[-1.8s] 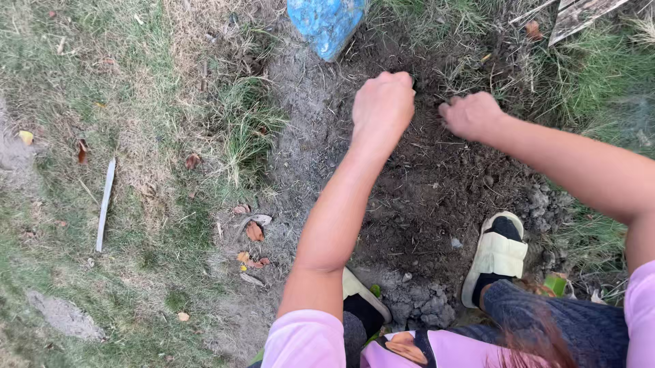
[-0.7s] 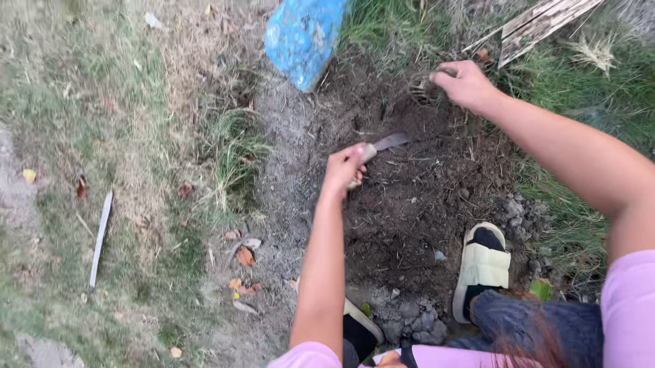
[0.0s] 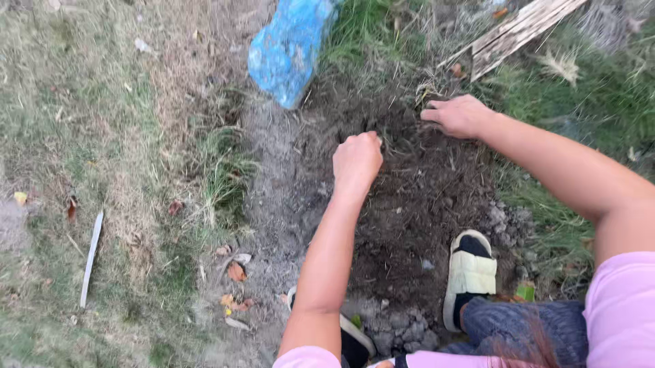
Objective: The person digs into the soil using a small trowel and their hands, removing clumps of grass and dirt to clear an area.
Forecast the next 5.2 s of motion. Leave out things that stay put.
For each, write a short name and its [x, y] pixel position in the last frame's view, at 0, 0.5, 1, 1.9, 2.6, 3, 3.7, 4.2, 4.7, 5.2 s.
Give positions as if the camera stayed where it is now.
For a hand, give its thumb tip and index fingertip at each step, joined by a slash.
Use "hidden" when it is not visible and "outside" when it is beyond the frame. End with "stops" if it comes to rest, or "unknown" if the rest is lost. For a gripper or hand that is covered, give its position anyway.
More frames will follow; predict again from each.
weathered wooden plank: [520, 34] [520, 34] [525, 24] [549, 21] stops
clump of grass and dirt: [428, 99] [466, 95] hidden hidden hidden hidden hidden hidden hidden hidden
clump of grass and dirt: hidden hidden hidden [439, 104] [491, 77] [441, 93] [386, 104] [432, 85] [446, 126] [485, 77]
left hand: [378, 134]/[375, 137] [387, 130]/[378, 134] [395, 111]/[395, 109] [394, 110]/[394, 112] [398, 117]/[398, 118] [389, 124]/[388, 125] [384, 133]/[381, 133] [391, 134]/[382, 134] [395, 136]/[384, 135] [393, 143]/[382, 141]
right hand: [431, 127]/[422, 117] [485, 85]/[471, 86] [469, 84]/[461, 68] [439, 156]/[438, 127] [486, 91]/[503, 92] [450, 102]/[451, 96] [396, 124]/[405, 116] [452, 104]/[447, 74] [460, 149]/[458, 133] [479, 88]/[475, 79]

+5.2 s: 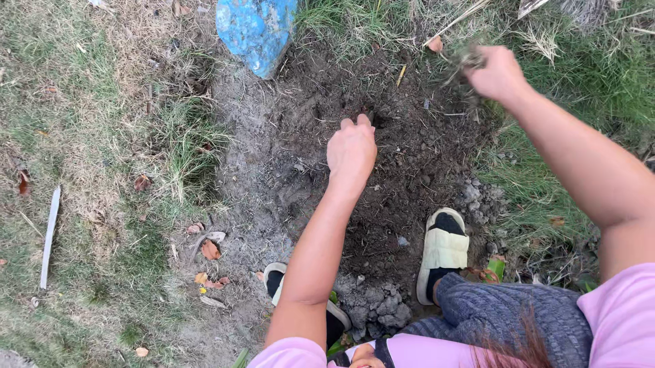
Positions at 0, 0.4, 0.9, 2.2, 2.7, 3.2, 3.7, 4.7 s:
small trowel knife with pale handle: hidden [354, 129] [357, 129] [372, 112] [392, 100] [374, 106] [391, 97] [378, 117]
clump of grass and dirt: hidden hidden [497, 64] [433, 73] [446, 73] [430, 64] [471, 46] hidden
left hand: [372, 130]/[361, 127] [355, 137]/[350, 126] [348, 135]/[346, 120] [362, 113]/[364, 112] [383, 107]/[377, 100] [363, 94]/[369, 101] [378, 114]/[370, 100] [370, 115]/[367, 109]
right hand: [462, 71]/[458, 61] [421, 139]/[399, 126] [482, 67]/[484, 60] [444, 85]/[432, 74] [432, 94]/[445, 65] [430, 97]/[428, 74] [464, 57]/[465, 52] [440, 107]/[428, 94]

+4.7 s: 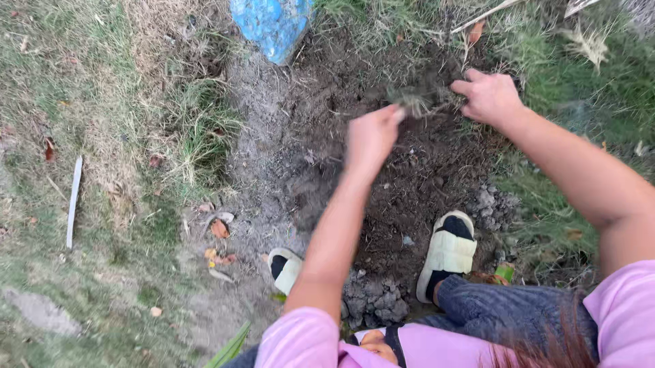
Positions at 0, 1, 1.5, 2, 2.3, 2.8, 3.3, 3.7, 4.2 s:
small trowel knife with pale handle: [401, 112] [385, 119] [377, 122] [398, 125] hidden hidden hidden hidden hidden
clump of grass with roots: [418, 102] [402, 119] [400, 134] [430, 98] [445, 82] [456, 97] [517, 79] [485, 67] [490, 93]
left hand: [393, 109]/[390, 102] [390, 122]/[382, 120] [377, 121]/[372, 118] [395, 133]/[393, 121] [423, 122]/[418, 123] [424, 127]/[418, 122] [430, 128]/[420, 124] stops
right hand: [469, 106]/[458, 91] [446, 115]/[442, 104] [461, 148]/[447, 135] [485, 105]/[467, 94] [460, 105]/[456, 95] [483, 121]/[482, 107] [516, 99]/[516, 97] [505, 94]/[493, 65] [515, 116]/[498, 93]

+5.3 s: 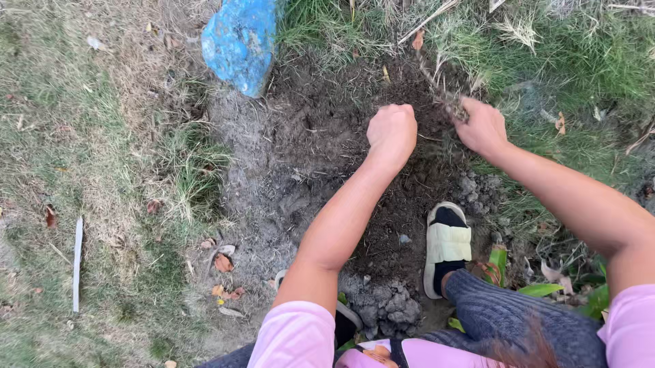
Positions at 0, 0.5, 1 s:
clump of grass with roots: [450, 102] [458, 85] [471, 105]
left hand: [403, 115]/[404, 117] [397, 122]/[392, 123] [394, 129]/[390, 126]
right hand: [452, 114]/[458, 106] [456, 102]/[467, 101] [463, 129]/[467, 122]

